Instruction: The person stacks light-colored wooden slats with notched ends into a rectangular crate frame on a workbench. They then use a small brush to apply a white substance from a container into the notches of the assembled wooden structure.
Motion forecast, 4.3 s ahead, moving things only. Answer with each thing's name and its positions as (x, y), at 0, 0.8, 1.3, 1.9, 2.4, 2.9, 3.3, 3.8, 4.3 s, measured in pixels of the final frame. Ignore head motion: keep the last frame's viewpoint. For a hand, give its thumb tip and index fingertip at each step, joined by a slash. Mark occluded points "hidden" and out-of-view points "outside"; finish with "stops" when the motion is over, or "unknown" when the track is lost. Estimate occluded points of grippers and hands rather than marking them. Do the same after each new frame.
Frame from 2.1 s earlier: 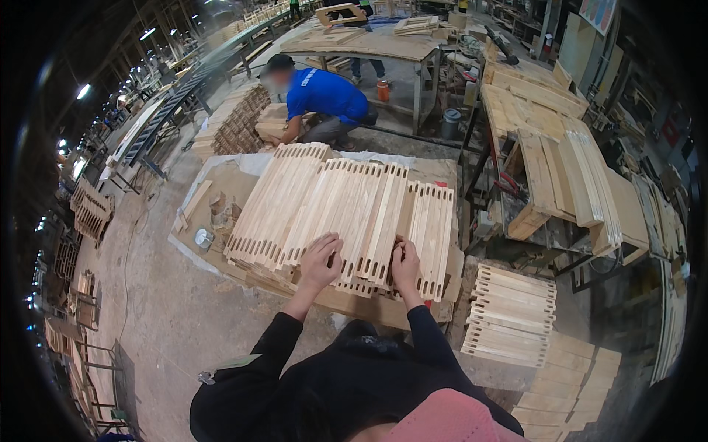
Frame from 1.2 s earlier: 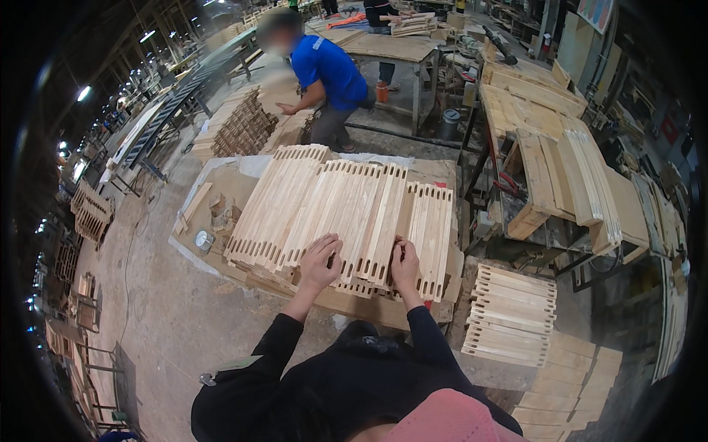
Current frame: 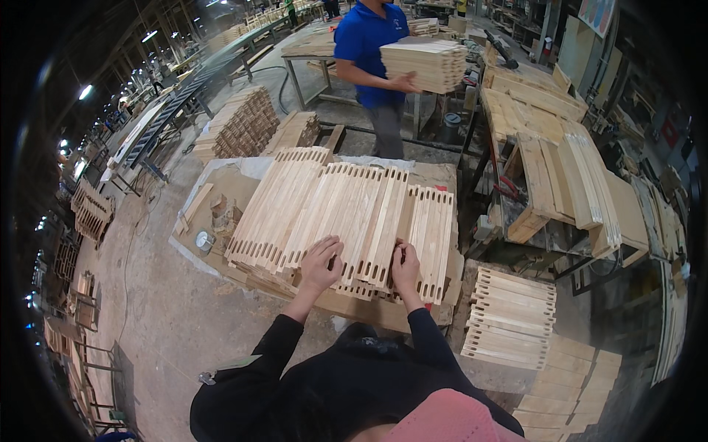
left hand: (336, 254)/(341, 243) (338, 254)/(341, 243) (337, 254)/(341, 243) (337, 254)/(341, 243) (337, 254)/(341, 243) (337, 254)/(341, 243) (340, 255)/(343, 244) (291, 240)/(290, 242) (193, 248)/(190, 244)
right hand: (399, 246)/(399, 246) (399, 247)/(399, 247) (399, 247)/(399, 247) (399, 247)/(399, 247) (399, 247)/(399, 247) (400, 246)/(400, 247) (406, 246)/(404, 245) (443, 227)/(440, 223) (211, 237)/(209, 236)

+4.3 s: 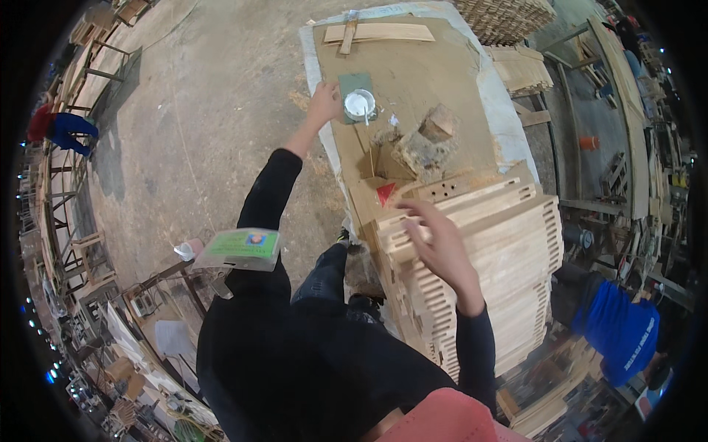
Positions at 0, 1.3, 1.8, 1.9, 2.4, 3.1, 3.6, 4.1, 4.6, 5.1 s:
white glue container on green base plate: (358, 104) (348, 125) (379, 184) (419, 254) (460, 372) (456, 380) (456, 378) (449, 371) stops
small wooden-handled brush: (370, 141) (431, 172) (553, 368) (531, 394) (483, 428) (477, 413) (478, 398) (485, 393) (480, 390) (479, 396)
left hand: (337, 93)/(336, 81) (330, 119)/(337, 121) (347, 173)/(357, 168) (392, 239)/(402, 231) (460, 367)/(458, 359) (457, 377)/(454, 370) (455, 374)/(454, 368) (445, 366)/(447, 358) stops
right hand: (411, 222)/(407, 205) (436, 174)/(435, 180) (552, 373)/(556, 361) (530, 397)/(535, 387) (484, 427)/(485, 421) (479, 412)/(477, 406) (484, 400)/(480, 394) (492, 394)/(492, 388) (483, 391)/(485, 385) (473, 396)/(479, 394)

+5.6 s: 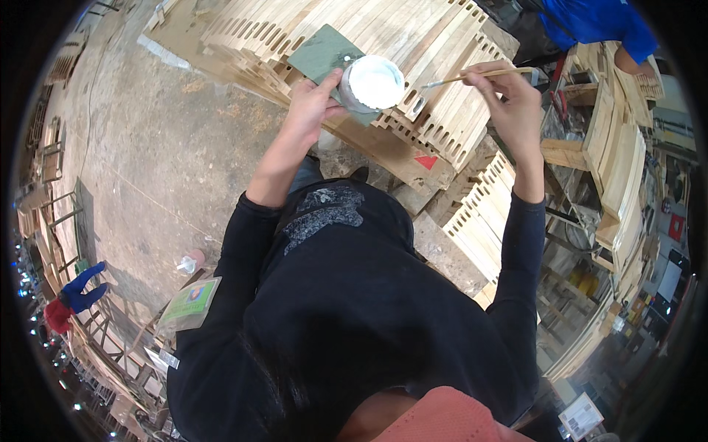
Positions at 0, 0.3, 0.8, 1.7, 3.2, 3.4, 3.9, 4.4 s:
white glue container on green base plate: (368, 84) (382, 85) (385, 88) (353, 80) (373, 80) (373, 81) (374, 80) (349, 74)
small wooden-handled brush: (476, 76) (459, 88) (450, 82) (459, 80) (447, 80) (446, 76) stops
left hand: (340, 70)/(345, 74) (351, 70)/(357, 75) (355, 71)/(362, 81) (322, 69)/(330, 75) (343, 66)/(348, 72) (342, 65)/(351, 75) (341, 65)/(350, 75) (320, 65)/(326, 67)
right hand: (473, 75)/(474, 71) (448, 82)/(449, 90) (465, 76)/(458, 78) (463, 69)/(463, 71) (435, 77)/(437, 78) (452, 69)/(448, 71) (464, 61)/(456, 65) (452, 62)/(452, 65)

